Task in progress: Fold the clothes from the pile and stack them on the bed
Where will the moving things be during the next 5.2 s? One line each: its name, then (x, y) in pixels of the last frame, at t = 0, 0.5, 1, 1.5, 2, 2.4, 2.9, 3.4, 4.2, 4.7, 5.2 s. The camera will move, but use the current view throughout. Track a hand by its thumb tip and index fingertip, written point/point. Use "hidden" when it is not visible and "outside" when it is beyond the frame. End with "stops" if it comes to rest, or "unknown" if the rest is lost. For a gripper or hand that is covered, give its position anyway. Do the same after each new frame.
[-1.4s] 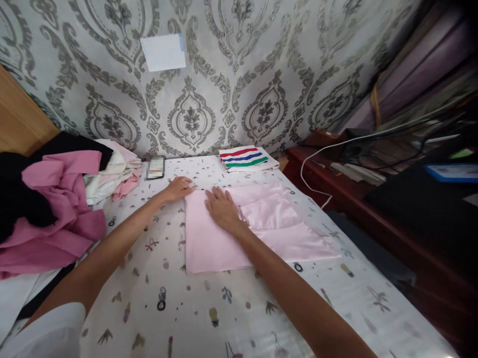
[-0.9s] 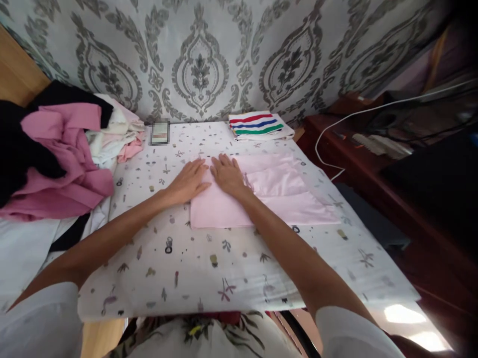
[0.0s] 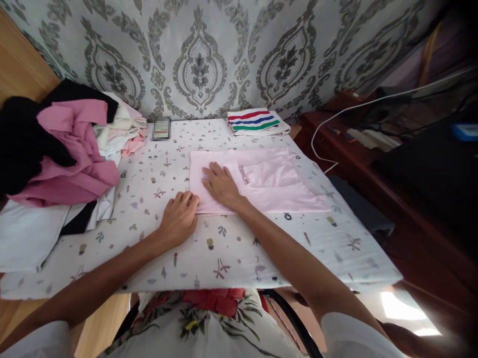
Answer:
light pink garment: (252, 181) (255, 182) (254, 182) (249, 182) (251, 184) (250, 184) (251, 182) (251, 184) (248, 182) (259, 178) (280, 184)
left hand: (190, 212)/(198, 208) (181, 205)/(192, 203) (187, 159)/(187, 156) (194, 153)/(190, 156) (195, 153)/(196, 153) (195, 153)/(194, 153) stops
right hand: (204, 178)/(203, 169) (205, 180)/(201, 173) (188, 230)/(185, 211) (194, 220)/(193, 215) (201, 220)/(195, 216) (201, 217)/(195, 215) (201, 215)/(194, 214) (199, 213)/(195, 213) (187, 220)/(191, 212) (207, 204)/(206, 204) (333, 195)/(338, 202)

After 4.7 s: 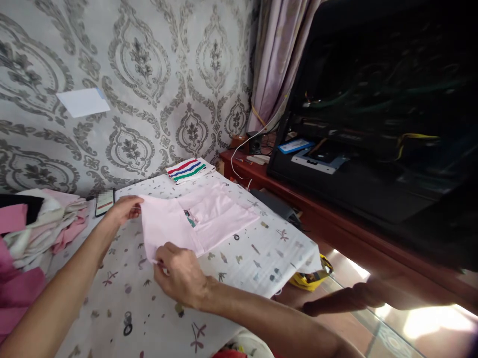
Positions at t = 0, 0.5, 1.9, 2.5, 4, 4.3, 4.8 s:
light pink garment: (196, 219) (217, 215) (217, 213) (226, 217) (221, 211) (220, 210) (224, 215)
right hand: (157, 265)/(157, 265) (247, 210)/(252, 214) (190, 199)/(185, 194) (206, 183)/(201, 181) (211, 186)/(208, 185) stops

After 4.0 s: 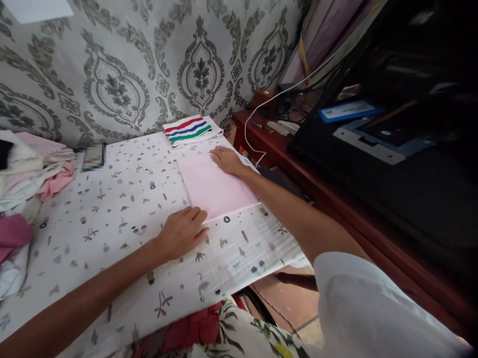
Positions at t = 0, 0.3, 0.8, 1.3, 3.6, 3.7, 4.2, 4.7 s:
light pink garment: (217, 185) (216, 184) (220, 190) (217, 187) (175, 132) stops
left hand: (207, 227)/(202, 226) (202, 221)/(202, 219) (195, 224)/(198, 205) (192, 207)/(192, 205) (51, 240)/(58, 240) (35, 259)/(38, 262) outside outside
right hand: (211, 154)/(209, 153) (211, 155)/(209, 153) (212, 156)/(210, 154) (209, 159)/(209, 151) (170, 186)/(169, 184) (162, 206)/(160, 202) (146, 242)/(139, 237) (138, 242)/(137, 235)

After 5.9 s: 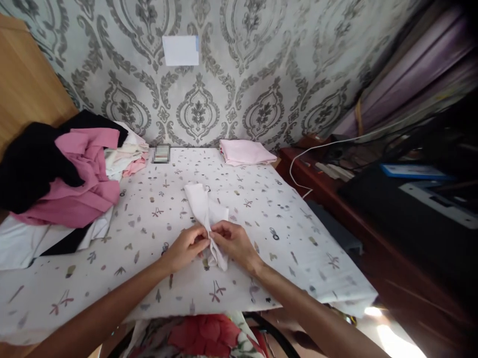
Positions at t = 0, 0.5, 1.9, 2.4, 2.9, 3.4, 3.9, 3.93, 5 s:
white tank top with black lettering: (208, 221) (207, 224) (215, 164) (209, 193) (203, 203) (203, 201) (201, 205) (200, 206) (197, 207)
left hand: (213, 241)/(208, 243) (206, 230)/(203, 234) (144, 119)/(135, 115) (144, 199)/(140, 196) (154, 202)/(151, 204) (154, 225)/(142, 229) (146, 226)/(137, 229) (147, 227)/(137, 231) (145, 239)/(138, 238)
right hand: (208, 231)/(210, 234) (219, 234)/(215, 224) (279, 138)/(281, 142) (261, 197)/(266, 202) (265, 191)/(264, 193) (229, 226)/(235, 230) (233, 228)/(240, 227) (232, 229)/(240, 228) (239, 226)/(248, 235)

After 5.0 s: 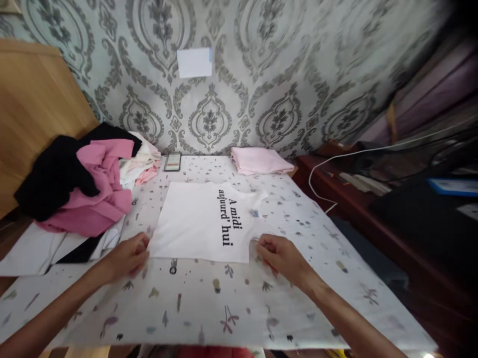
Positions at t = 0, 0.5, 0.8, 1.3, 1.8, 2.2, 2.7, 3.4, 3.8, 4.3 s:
white tank top with black lettering: (207, 222) (205, 219) (206, 219) (210, 210) (210, 218) (209, 219) (214, 224) (195, 221) stops
left hand: (154, 252)/(146, 250) (192, 193)/(191, 185) (187, 192)/(186, 183) (203, 246)/(215, 236) (209, 284)/(223, 280) (248, 276)/(256, 252) (269, 196)/(273, 193) (206, 181)/(201, 182) (189, 189)/(188, 186) (223, 193)/(225, 184)
right hand: (252, 245)/(264, 255) (218, 191)/(213, 189) (229, 181)/(228, 180) (218, 246)/(204, 231) (230, 257)/(218, 252) (282, 234)/(284, 235) (284, 242)/(283, 240) (199, 234)/(197, 234) (189, 242)/(186, 234) (195, 252)/(194, 232)

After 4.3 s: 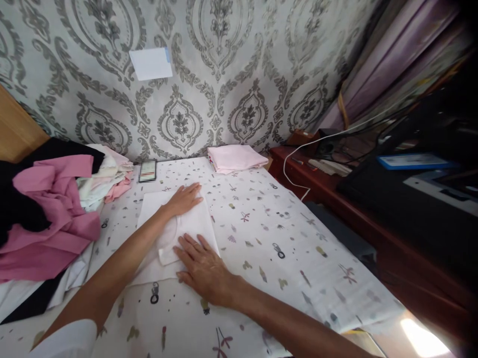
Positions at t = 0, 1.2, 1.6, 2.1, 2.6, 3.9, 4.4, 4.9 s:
white tank top with black lettering: (176, 231) (173, 237) (179, 232) (173, 233) (172, 235) (178, 205) stops
left hand: (202, 198)/(204, 188) (173, 221)/(175, 206) (159, 195)/(160, 189) (150, 275)/(163, 251) (127, 280)/(140, 283) (168, 197)/(171, 190) (173, 218)/(166, 200) (171, 217)/(162, 201)
right hand: (176, 271)/(174, 248) (206, 228)/(201, 229) (203, 191)/(202, 186) (206, 256)/(200, 246) (216, 268)/(204, 272) (189, 189)/(181, 186) (182, 202)/(185, 190) (206, 187)/(208, 188)

